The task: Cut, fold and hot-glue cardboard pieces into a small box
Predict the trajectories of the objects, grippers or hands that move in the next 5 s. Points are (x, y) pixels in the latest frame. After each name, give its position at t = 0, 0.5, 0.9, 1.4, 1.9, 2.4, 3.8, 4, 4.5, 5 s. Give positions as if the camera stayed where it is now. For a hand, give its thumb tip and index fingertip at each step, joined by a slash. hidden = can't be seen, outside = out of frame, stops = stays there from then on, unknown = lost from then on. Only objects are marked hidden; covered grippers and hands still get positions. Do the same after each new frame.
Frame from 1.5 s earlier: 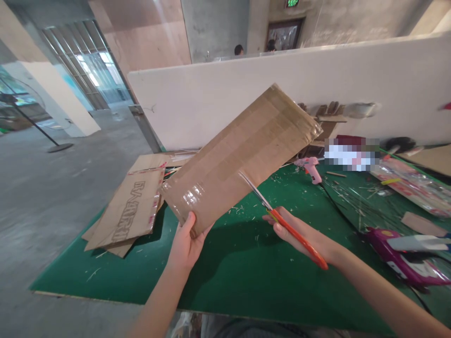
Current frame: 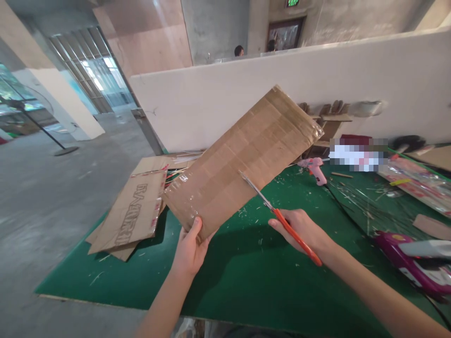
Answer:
taped brown cardboard sheet: (241, 162) (241, 163) (242, 164) (244, 163) (255, 163) (267, 145) (270, 146) (274, 142) (277, 139) (273, 144)
red and yellow scissors: (277, 214) (276, 216) (274, 215) (273, 221) (278, 216) (281, 200) stops
left hand: (199, 216)/(194, 207) (200, 217)/(192, 207) (200, 218)/(192, 208) (175, 186)/(157, 167) (213, 170)/(205, 179) (227, 157)/(217, 166) stops
right hand: (266, 219)/(286, 231) (266, 220)/(284, 231) (265, 219)/(285, 231) (265, 232)/(281, 235) (271, 228)/(277, 229) (273, 212)/(272, 211) (285, 214)/(277, 190) (279, 224)/(272, 189) (274, 209)/(271, 206) (272, 205)/(271, 200)

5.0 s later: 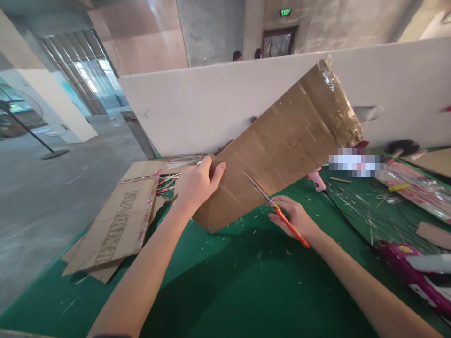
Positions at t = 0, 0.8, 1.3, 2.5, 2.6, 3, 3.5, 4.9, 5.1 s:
taped brown cardboard sheet: (271, 150) (268, 157) (168, 91) (228, 163) (220, 159) (211, 153) (211, 142) (227, 154) (227, 154)
red and yellow scissors: (277, 209) (279, 214) (285, 211) (317, 193) (315, 194) (275, 221) (264, 216) (255, 207) (257, 206)
left hand: (222, 165)/(212, 173) (220, 165)/(211, 175) (154, 136)/(157, 153) (179, 185)/(183, 176) (177, 185)/(181, 177) (174, 185)/(176, 176) (170, 185)/(174, 173) (186, 187)/(190, 178) (184, 186)/(188, 177)
right hand: (270, 216)/(270, 210) (274, 226)/(267, 210) (280, 222)/(269, 204) (300, 190)/(299, 189) (301, 191)/(295, 189) (270, 209)/(262, 219) (252, 216)/(257, 222) (241, 198)/(248, 215) (242, 197)/(247, 212)

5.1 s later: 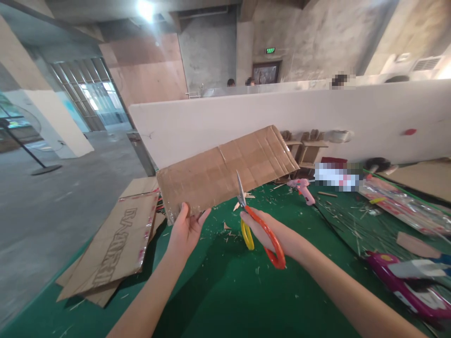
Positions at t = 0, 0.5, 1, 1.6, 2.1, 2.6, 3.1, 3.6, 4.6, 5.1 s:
taped brown cardboard sheet: (225, 173) (226, 175) (226, 174) (225, 174) (225, 172) (224, 172) (223, 171) (189, 178) (183, 174) (204, 184)
square brown cardboard piece: hidden hidden hidden hidden hidden hidden hidden (250, 189) (226, 203) (235, 224)
red and yellow scissors: (254, 220) (249, 220) (247, 221) (246, 223) (244, 222) (242, 223) (241, 224) (242, 224) (281, 222) (310, 240)
left hand: (187, 203)/(190, 194) (185, 202)/(186, 193) (185, 199)/(186, 191) (185, 198)/(187, 191) (183, 198)/(184, 189) (182, 199)/(182, 188) (180, 200)/(180, 189) (180, 200)/(181, 190) (163, 197)/(166, 190) (176, 190)/(178, 183)
right hand: (240, 211)/(245, 226) (233, 220)/(238, 226) (236, 228)/(242, 225) (240, 232)/(240, 225) (242, 231)/(242, 231) (242, 231)/(241, 230) (241, 230)/(241, 227) (241, 229)/(242, 228) (272, 229)/(279, 222) (245, 233)/(241, 220)

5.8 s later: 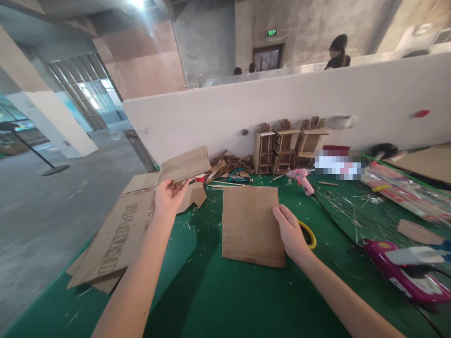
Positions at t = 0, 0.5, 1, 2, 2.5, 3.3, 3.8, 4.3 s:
taped brown cardboard sheet: (185, 166) (216, 163) (233, 174) stops
square brown cardboard piece: (252, 225) (247, 232) (247, 229) (220, 193) (246, 229) (251, 244) (254, 236) (254, 236)
red and yellow scissors: (306, 233) (306, 233) (306, 233) (285, 220) (304, 217) (296, 208) stops
white marker pen: (239, 193) (239, 193) (239, 193) (239, 193) (239, 193) (234, 197) (238, 196) (272, 212)
left hand: (173, 180)/(172, 177) (210, 169)/(208, 166) (220, 170)/(221, 174) (204, 206)/(201, 196) (218, 241)/(233, 222) (251, 285)/(247, 245) (258, 278)/(246, 241) (285, 280)/(277, 238)
right hand: (272, 208)/(273, 217) (265, 211)/(265, 219) (266, 210)/(266, 218) (268, 221)/(269, 211) (285, 211)/(279, 200) (229, 190)/(238, 193) (237, 198)/(243, 200) (264, 202)/(268, 205)

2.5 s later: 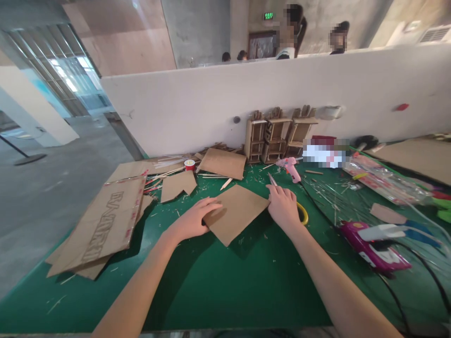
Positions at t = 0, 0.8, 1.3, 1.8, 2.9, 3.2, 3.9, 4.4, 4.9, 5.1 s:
square brown cardboard piece: (235, 213) (239, 226) (242, 218) stops
red and yellow scissors: (290, 202) (284, 194) stops
white marker pen: (226, 184) (224, 182) (227, 180) (259, 193) (258, 192) (259, 193) (256, 188) (246, 187) stops
left hand: (208, 226)/(223, 208) (238, 264)/(236, 228) (244, 257)/(235, 225) (270, 258)/(264, 222) (197, 173)/(199, 173) (195, 170)/(198, 167) (232, 216)/(229, 201) (226, 211)/(228, 201) stops
right hand: (274, 197)/(269, 187) (220, 177)/(229, 181) (228, 184)/(233, 187) (253, 188)/(257, 191) (249, 191)/(249, 195) (249, 192)/(250, 195) (246, 190)/(248, 192) (241, 188)/(244, 192) (241, 190)/(246, 195) (241, 191)/(247, 194)

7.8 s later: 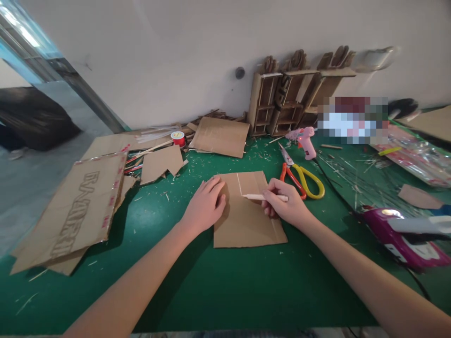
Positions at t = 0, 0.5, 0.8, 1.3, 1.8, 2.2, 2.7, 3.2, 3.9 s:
white marker pen: (265, 197) (265, 198) (263, 196) (266, 203) (269, 207) (268, 210) (272, 226) (270, 229) (273, 183)
right hand: (259, 191)/(268, 198) (260, 193)/(269, 199) (260, 191)/(267, 196) (261, 197)/(270, 201) (263, 202)/(273, 205) (262, 206)/(273, 210) (263, 221)/(275, 223) (262, 224)/(273, 226) (264, 189)/(262, 179)

